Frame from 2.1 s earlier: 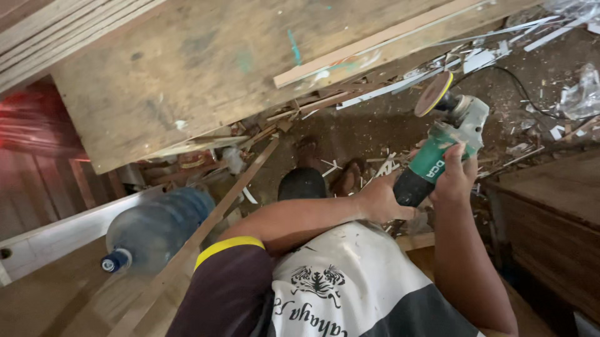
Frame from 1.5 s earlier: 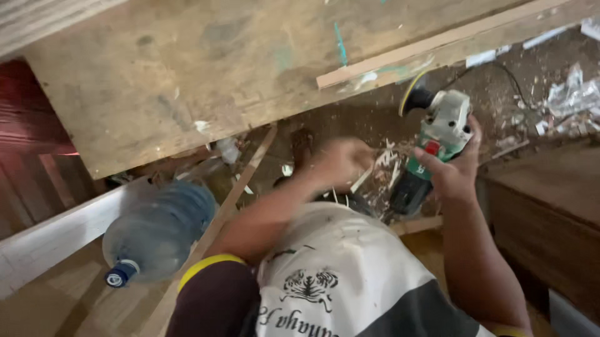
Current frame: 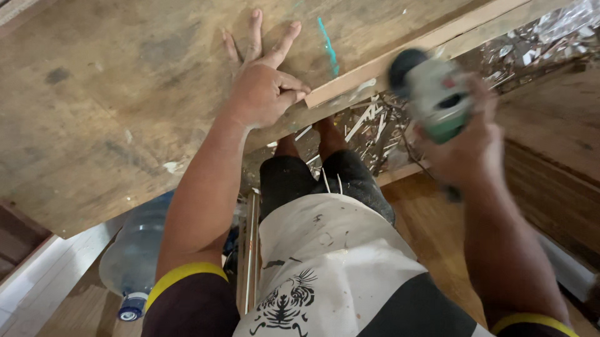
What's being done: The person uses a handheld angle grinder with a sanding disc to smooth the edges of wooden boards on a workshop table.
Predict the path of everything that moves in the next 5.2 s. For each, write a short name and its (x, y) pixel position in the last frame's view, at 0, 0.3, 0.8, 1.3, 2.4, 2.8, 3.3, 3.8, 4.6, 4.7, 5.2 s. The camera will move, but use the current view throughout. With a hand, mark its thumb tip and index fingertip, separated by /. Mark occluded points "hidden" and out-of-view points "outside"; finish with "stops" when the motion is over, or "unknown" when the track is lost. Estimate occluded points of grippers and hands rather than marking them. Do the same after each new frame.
green angle grinder with sanding disc: (439, 108) (439, 107) (352, 141) (429, 109) (357, 137) (487, 96) (347, 150) (433, 107) (424, 103) (468, 82) outside
long thin wooden strip: (412, 51) (406, 53) (412, 48) (401, 54) (402, 54) (399, 55) (402, 54) (414, 47) (444, 33) (457, 25) outside
left hand: (309, 93)/(316, 90) (307, 92)/(314, 91) (290, 82)/(316, 90) (276, 92)/(311, 93) (276, 88)/(311, 91) (308, 97)/(309, 99) (304, 87)/(312, 93) (317, 100)/(305, 99) (306, 97)/(297, 95) (308, 94)/(299, 94) (309, 84)/(305, 82)
right hand: (412, 134)/(452, 87) (418, 127)/(467, 76) (354, 172)/(374, 118) (407, 141)/(442, 91) (360, 172)/(373, 114) (452, 115)/(515, 61) (361, 180)/(367, 124) (427, 141)/(457, 82) (426, 140)/(443, 78) (457, 122)/(492, 55) outside

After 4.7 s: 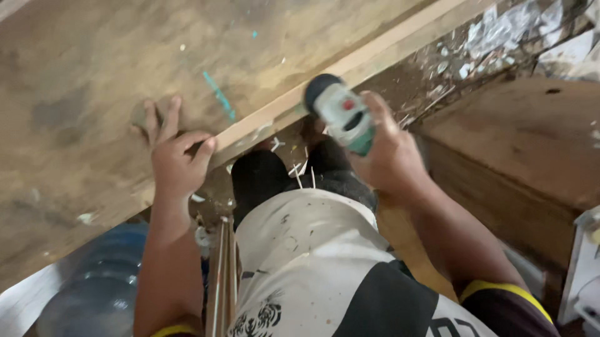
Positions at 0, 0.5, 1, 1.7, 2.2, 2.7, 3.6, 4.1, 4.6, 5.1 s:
green angle grinder with sanding disc: (347, 119) (544, 24) (408, 78) (427, 69) outside (501, 21) outside (527, 9) outside outside
long thin wooden strip: (339, 67) (412, 31) (406, 29) (438, 15) (422, 18) (406, 32) (421, 23) (406, 34) (440, 14) outside
left hand: (216, 137)/(209, 137) (217, 127)/(215, 125) (227, 92)/(187, 84) (237, 88)/(186, 83) (291, 50)/(241, 51) (306, 35)/(250, 44) (289, 50)/(245, 47) (307, 34)/(245, 46) (322, 25)/(265, 31) outside
right hand: (347, 154)/(360, 96) (516, 54)/outside (414, 114)/(432, 48) (438, 105)/(450, 38) outside (514, 53)/(529, 5) outside (554, 44)/outside outside outside

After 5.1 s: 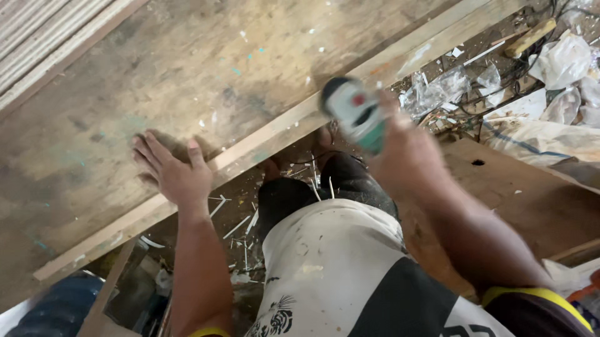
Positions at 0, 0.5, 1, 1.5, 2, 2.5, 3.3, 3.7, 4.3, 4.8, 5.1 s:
green angle grinder with sanding disc: (358, 117) (405, 95) (305, 144) (476, 61) (333, 127) (442, 74) (498, 42) outside (364, 108) (512, 31) outside
long thin wooden strip: (262, 137) (264, 139) (251, 147) (280, 131) (269, 138) (295, 121) (353, 82) (321, 105) (300, 109) (331, 94) (333, 94)
left hand: (196, 144)/(147, 136) (195, 142)/(144, 137) (186, 141)/(142, 134) (192, 142)/(144, 139) (191, 140)/(143, 136) (196, 134)/(142, 135) (335, 108)/(319, 91) (277, 142)/(265, 131) (251, 95)/(217, 84) (261, 88)/(219, 82) (263, 86)/(216, 84)
right hand: (357, 157)/(369, 97) (395, 119)/(430, 67) (326, 178)/(316, 116) (458, 91)/(504, 34) (363, 156)/(366, 96) (439, 110)/(461, 46) (512, 88)/(526, 21) (581, 36)/outside (393, 142)/(381, 82) (520, 75)/(530, 8) (573, 28)/outside

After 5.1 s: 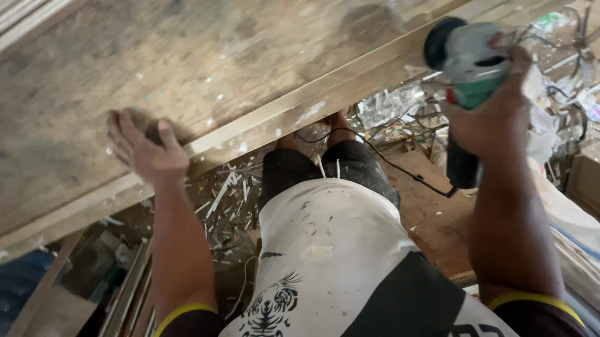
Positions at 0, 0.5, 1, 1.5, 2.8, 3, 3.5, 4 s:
green angle grinder with sanding disc: (474, 75) (277, 139) (345, 115) (255, 152) (430, 72) (392, 90) (593, 10) outside
long thin wooden strip: (244, 124) (239, 122) (252, 115) (215, 136) (341, 73) (332, 77) (384, 50) (375, 57)
left hand: (159, 121)/(118, 110) (156, 120)/(118, 109) (156, 119)/(117, 108) (139, 128)/(123, 102) (306, 67)/(281, 41) (297, 69)/(282, 42) (342, 79)/(296, 41) (354, 78)/(344, 62)
right hand: (438, 108)/(501, 50) (289, 173)/(299, 119) (333, 151)/(354, 94) (285, 184)/(272, 120) (443, 114)/(456, 47) (414, 128)/(417, 60) (569, 57)/outside (599, 53)/outside

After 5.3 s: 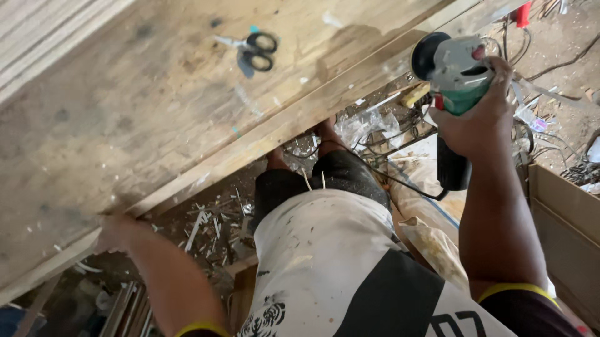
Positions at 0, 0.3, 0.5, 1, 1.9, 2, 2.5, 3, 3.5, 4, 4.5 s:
green angle grinder with sanding disc: (459, 86) (379, 125) (317, 145) (237, 161) (201, 172) (209, 166) (226, 158) (306, 122) (525, 32) (414, 73) (375, 90)
long thin wooden strip: (248, 140) (250, 128) (249, 123) (254, 119) (232, 126) (233, 125) (198, 144) (241, 125) (270, 115) (271, 114) (286, 107)
left hand: (128, 235)/(101, 218) (99, 226)/(80, 228) (60, 227)/(65, 233) (135, 141)/(101, 143) (99, 152)/(91, 136) (91, 153)/(87, 137) (94, 156)/(86, 138) (126, 141)/(96, 137) (146, 138)/(103, 138) (144, 138)/(102, 138) (158, 140)/(122, 139)
right hand: (434, 109)/(483, 60) (372, 149)/(396, 103) (330, 178)/(335, 122) (268, 190)/(249, 139) (238, 197)/(216, 146) (246, 194)/(223, 147) (244, 191)/(240, 133) (320, 161)/(323, 100) (499, 62)/(542, 9) (411, 102)/(442, 48) (388, 129)/(393, 70)

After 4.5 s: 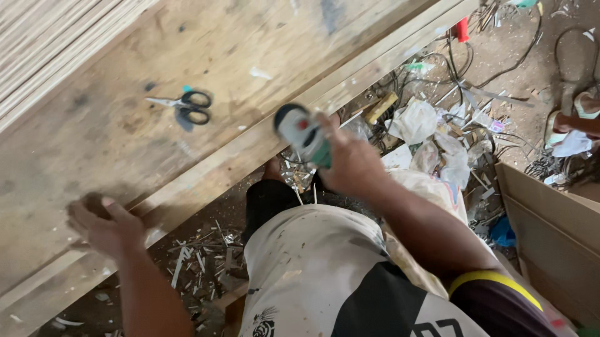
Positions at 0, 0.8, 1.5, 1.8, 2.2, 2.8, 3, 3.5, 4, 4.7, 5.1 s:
green angle grinder with sanding disc: (305, 136) (394, 100) (270, 167) (351, 123) (346, 123) (282, 157) (338, 125) (484, 46) (366, 103) (463, 60) (416, 98)
long thin wooden strip: (239, 148) (258, 138) (227, 161) (240, 153) (237, 153) (237, 154) (246, 150) (254, 144) (249, 144) (281, 125) (262, 143)
left hand: (111, 198)/(73, 202) (241, 161)/(227, 147) (170, 179)/(146, 173) (167, 178)/(142, 173) (165, 179)/(140, 174) (150, 184)/(142, 173) (160, 177)/(140, 172) (153, 178)/(139, 175) (153, 177)/(139, 174) (273, 135)/(251, 123) (245, 161)/(235, 151)
right hand: (321, 169)/(318, 117) (381, 129)/(408, 75) (291, 200)/(278, 147) (348, 160)/(360, 105) (340, 151)/(364, 103) (307, 188)/(290, 137) (346, 159)/(347, 104) (462, 72)/(496, 27) (375, 125)/(385, 82) (442, 95)/(472, 46) (404, 130)/(433, 79)

